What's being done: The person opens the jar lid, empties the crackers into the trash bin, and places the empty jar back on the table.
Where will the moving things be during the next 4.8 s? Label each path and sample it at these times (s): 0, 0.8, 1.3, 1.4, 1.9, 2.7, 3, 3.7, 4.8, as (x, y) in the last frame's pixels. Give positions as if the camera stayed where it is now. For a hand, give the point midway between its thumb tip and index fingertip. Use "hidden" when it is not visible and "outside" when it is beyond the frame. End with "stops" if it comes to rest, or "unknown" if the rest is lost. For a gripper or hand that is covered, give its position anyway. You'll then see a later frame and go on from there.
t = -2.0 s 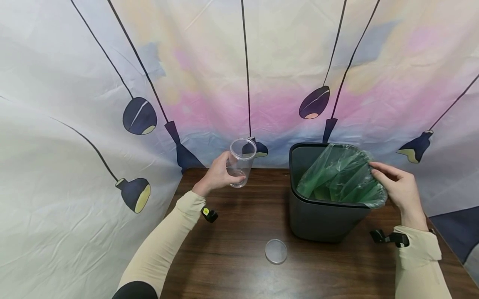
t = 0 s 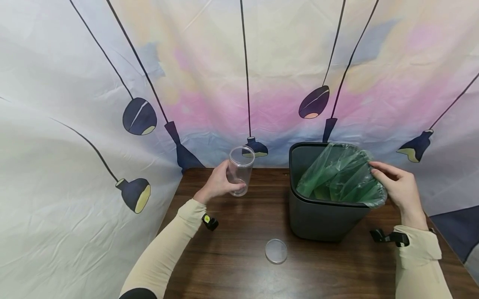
clear plastic jar: (240, 171) (240, 173) (240, 175) (240, 175) (240, 176) (240, 180) (239, 180) (238, 183) (237, 184)
left hand: (235, 176) (235, 178) (235, 180) (235, 180) (235, 181) (235, 184) (234, 185) (233, 189) (232, 189)

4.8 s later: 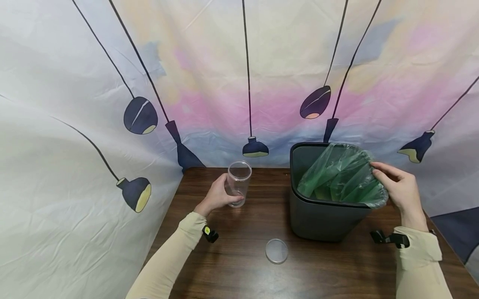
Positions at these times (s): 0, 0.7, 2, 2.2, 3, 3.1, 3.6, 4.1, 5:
clear plastic jar: (238, 184) (238, 184) (238, 189) (238, 189) (238, 192) (238, 192) (238, 193) stops
left hand: (233, 189) (233, 189) (232, 194) (232, 194) (233, 196) (233, 196) (233, 198) (232, 198) (232, 202)

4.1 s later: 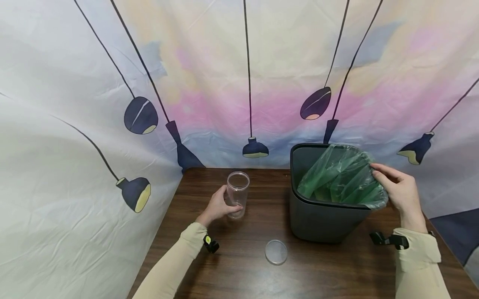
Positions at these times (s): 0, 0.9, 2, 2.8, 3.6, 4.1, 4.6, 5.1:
clear plastic jar: (237, 195) (236, 197) (236, 200) (236, 201) (236, 202) (235, 203) (234, 204) (233, 205)
left hand: (232, 199) (232, 203) (232, 204) (232, 206) (231, 209) stops

